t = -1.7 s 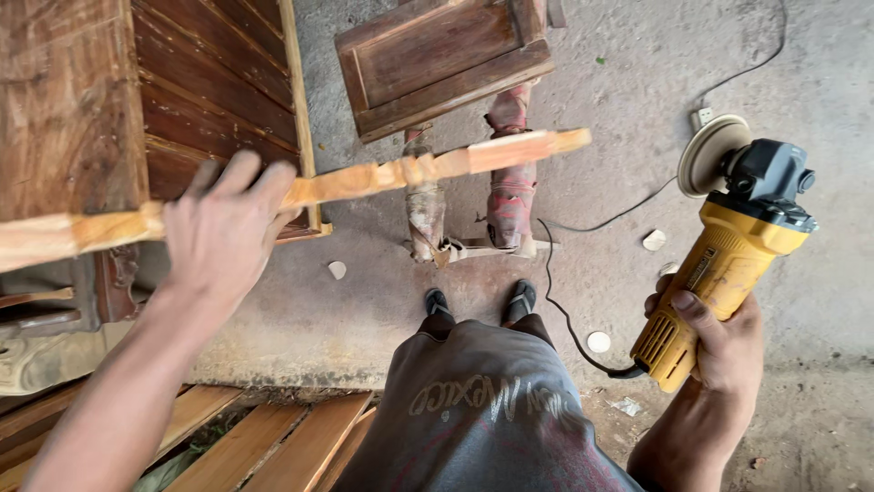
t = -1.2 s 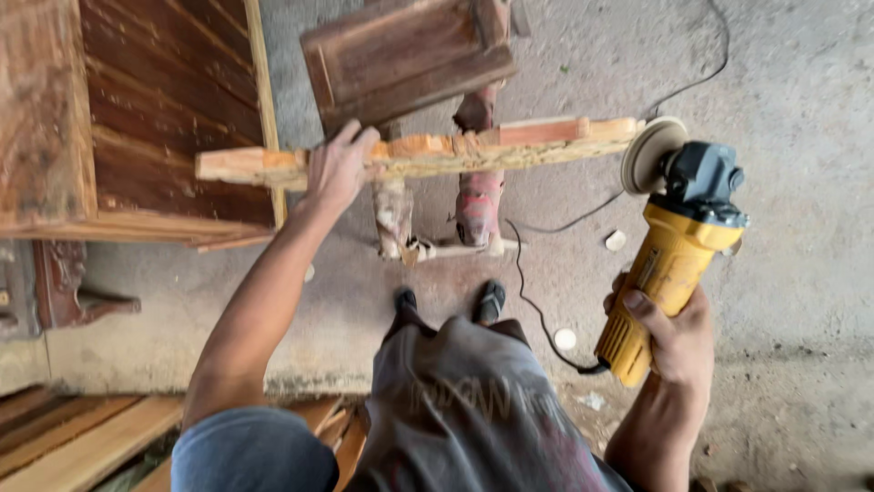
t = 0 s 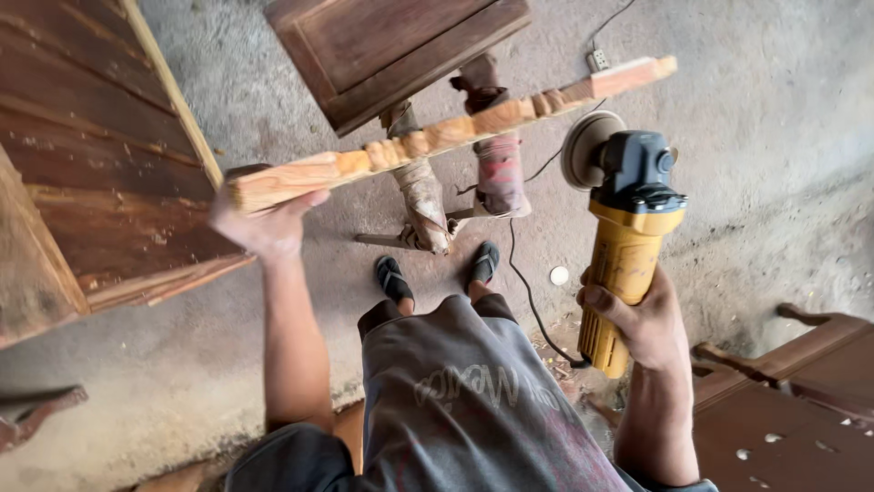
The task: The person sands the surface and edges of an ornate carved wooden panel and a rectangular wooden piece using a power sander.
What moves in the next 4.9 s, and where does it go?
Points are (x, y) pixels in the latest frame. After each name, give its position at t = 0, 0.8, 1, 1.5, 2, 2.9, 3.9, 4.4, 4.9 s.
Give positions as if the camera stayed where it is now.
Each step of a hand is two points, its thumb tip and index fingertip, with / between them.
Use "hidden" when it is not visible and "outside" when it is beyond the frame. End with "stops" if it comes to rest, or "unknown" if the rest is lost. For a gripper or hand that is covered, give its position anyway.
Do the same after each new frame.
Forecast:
carved wooden panel: (457, 133) (664, 108) (696, 118) (670, 109) (604, 243) (587, 270) (572, 283) (557, 281) (591, 281)
yellow power sander: (625, 239) (823, 201) (821, 196) (731, 186) (678, 212) (636, 261) (630, 267) (637, 261) (638, 253)
left hand: (323, 188)/(278, 167) (650, 152)/outside (714, 120)/outside (672, 102)/outside (622, 335)/(522, 329) (594, 387)/(502, 382) (582, 407)/(493, 382) (571, 414)/(472, 387) (598, 430)/(492, 365)
right hand: (591, 291)/(601, 264) (787, 240)/(775, 216) (787, 241)/(774, 214) (712, 236)/(707, 202) (688, 268)/(669, 218) (643, 324)/(645, 272) (643, 328)/(643, 274) (650, 319)/(647, 270) (650, 311)/(646, 260)

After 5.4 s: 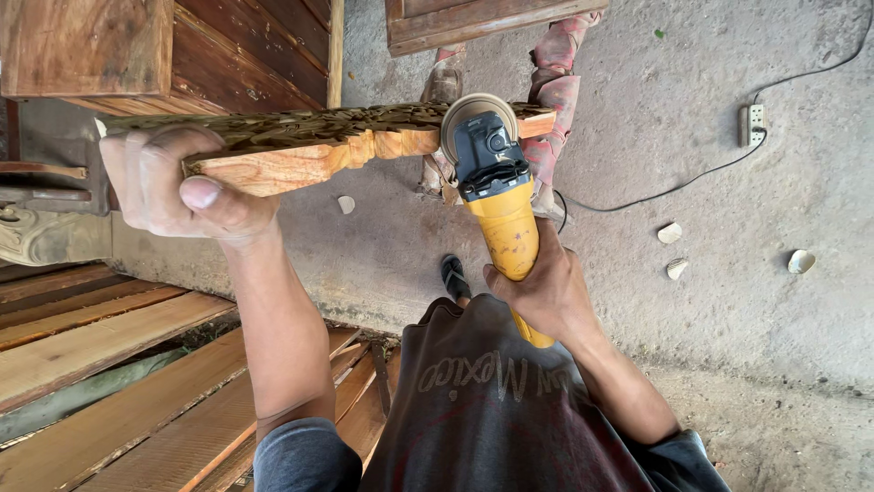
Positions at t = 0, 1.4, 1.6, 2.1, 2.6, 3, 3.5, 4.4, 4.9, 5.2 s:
carved wooden panel: (341, 141) (362, 123) (367, 119) (364, 119) (342, 127) (280, 156) (248, 189) (284, 194) (327, 177) (346, 170)
yellow power sander: (501, 215) (511, 214) (528, 206) (522, 208) (537, 213) (482, 252) (444, 276) (465, 272) (466, 261) (482, 251)
left hand: (188, 193)/(211, 144) (156, 177)/(182, 136) (154, 175)/(180, 142) (135, 178)/(165, 133) (149, 192)/(170, 140) (203, 225)/(218, 184) (243, 256)/(239, 218) (220, 245)/(228, 212) (204, 238)/(220, 202) (197, 232)/(210, 204)
right hand: (488, 272)/(521, 222) (496, 270)/(515, 229) (506, 260)/(520, 219) (501, 262)/(509, 220) (509, 265)/(528, 223) (447, 311)/(484, 267) (407, 325)/(453, 295) (425, 320)/(469, 281) (435, 316)/(465, 275) (449, 304)/(469, 262)

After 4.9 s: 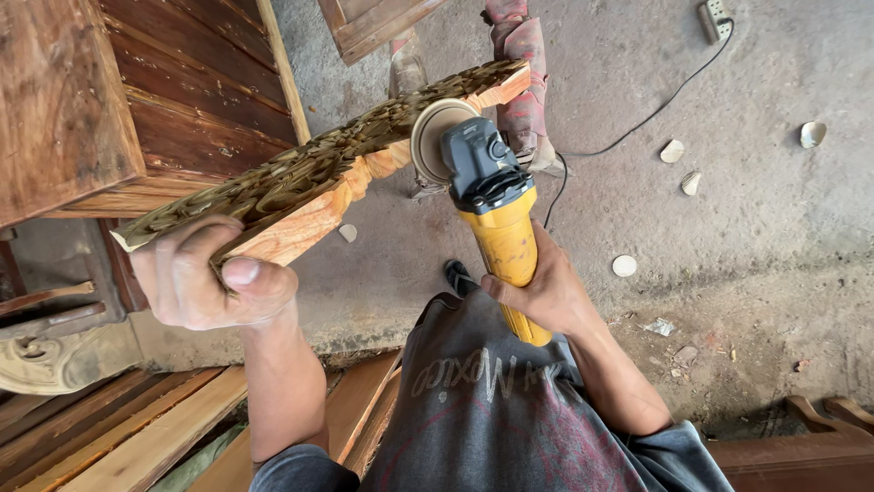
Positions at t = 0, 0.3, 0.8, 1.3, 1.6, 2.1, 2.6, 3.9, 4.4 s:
carved wooden panel: (335, 161) (351, 149) (339, 149) (349, 149) (349, 143) (320, 158) (272, 224) (299, 205) (322, 195)
yellow power sander: (497, 219) (509, 205) (490, 219) (495, 210) (506, 195) (518, 210) (461, 284) (459, 262) (476, 254)
left hand: (230, 258)/(233, 225) (221, 252)/(223, 228) (215, 248)/(216, 224) (208, 252)/(211, 224) (213, 250)/(217, 224) (230, 266)/(229, 224) (306, 302)/(284, 268) (298, 293)/(284, 260) (276, 292)/(270, 260)
right hand: (485, 285)/(500, 235) (494, 269)/(498, 223) (482, 283)/(498, 231) (491, 275)/(495, 218) (500, 262)/(498, 214) (499, 283)/(513, 227) (439, 336)/(475, 293) (448, 324)/(481, 276) (465, 317)/(489, 267)

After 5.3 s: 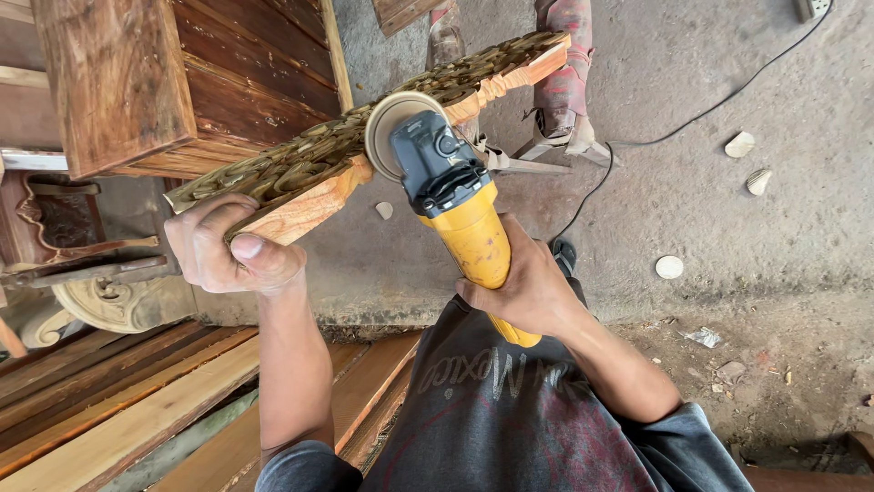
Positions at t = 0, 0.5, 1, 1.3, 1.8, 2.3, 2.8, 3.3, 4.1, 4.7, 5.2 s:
carved wooden panel: (355, 144) (355, 144) (353, 145) (349, 147) (313, 167) (314, 164) (324, 159) (326, 159) (334, 98) hidden hidden
yellow power sander: (462, 219) (462, 222) (459, 221) (463, 218) (462, 236) (463, 234) (465, 237) (468, 226) (586, 163) (816, 125) (804, 132)
left hand: (243, 234)/(247, 209) (245, 239)/(249, 211) (243, 241)/(250, 212) (243, 237)/(250, 210) (254, 231)/(264, 207) (255, 229)/(263, 205) (245, 230)/(260, 203) (242, 230)/(257, 206) (151, 128)/(183, 127) unknown
right hand: (463, 289)/(482, 238) (466, 290)/(485, 241) (463, 290)/(483, 239) (464, 288)/(486, 237) (454, 310)/(481, 254) (453, 307)/(478, 253) (455, 309)/(476, 253) (459, 300)/(469, 236) (549, 241)/(560, 191) (728, 163)/(762, 146) (712, 157)/(745, 155)

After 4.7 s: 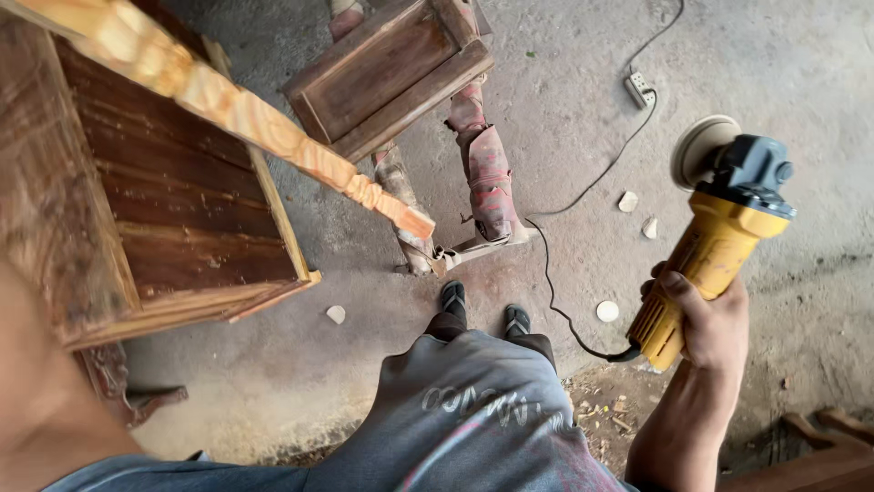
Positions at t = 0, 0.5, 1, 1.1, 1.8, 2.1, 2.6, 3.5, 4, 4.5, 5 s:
carved wooden panel: hidden hidden outside outside (402, 2) (489, 129) (458, 166) (542, 140) (536, 146) (542, 150) (548, 151)
yellow power sander: (717, 243) (713, 252) (724, 187) (731, 163) (780, 112) (758, 167) (758, 180) (707, 184) (693, 189) (693, 194) (690, 195)
right hand: (669, 277)/(683, 255) (658, 276)/(675, 266) (674, 218)/(688, 205) (679, 198)/(692, 184) (740, 152)/(743, 142) (726, 189)/(727, 176) (732, 207)/(731, 201) (719, 213)/(703, 200) (707, 222)/(704, 203) (707, 231)/(706, 208) (702, 226)/(682, 208)

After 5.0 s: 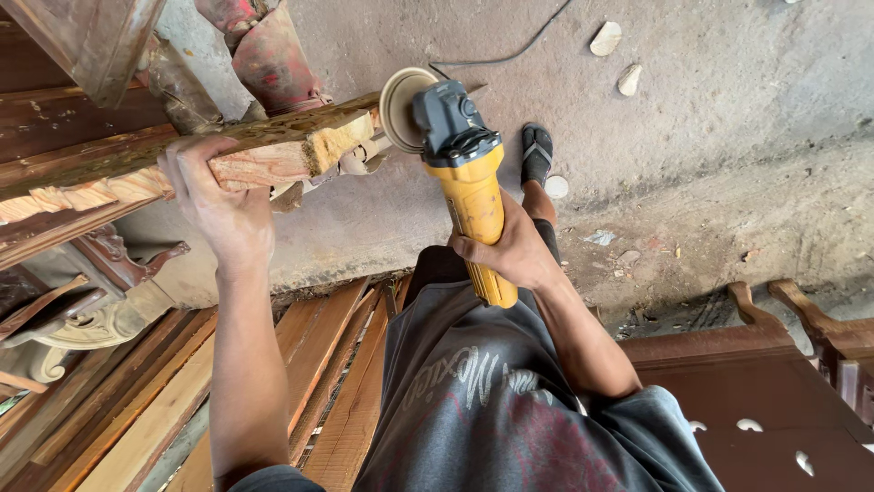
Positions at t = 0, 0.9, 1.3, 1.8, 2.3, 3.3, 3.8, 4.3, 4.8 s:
carved wooden panel: (198, 161) (198, 177) (220, 181) (220, 175) (215, 168) (193, 144) (197, 133) (205, 123) (227, 121)
yellow power sander: (467, 184) (477, 192) (462, 207) (475, 196) (475, 194) (459, 137) (459, 132) (466, 136) (479, 133)
left hand: (262, 161)/(228, 153) (264, 189)/(245, 180) (278, 204)/(258, 199) (279, 192)/(253, 196) (254, 174)/(233, 170) (228, 147)/(195, 134) (218, 148)/(191, 130) (213, 140)/(198, 128) (200, 140)/(188, 132)
right hand: (456, 246)/(459, 199) (472, 259)/(487, 197) (466, 270)/(489, 220) (474, 260)/(475, 207) (467, 250)/(457, 213) (457, 196)/(458, 148) (458, 197)/(454, 141) (463, 193)/(453, 157) (475, 179)/(464, 157)

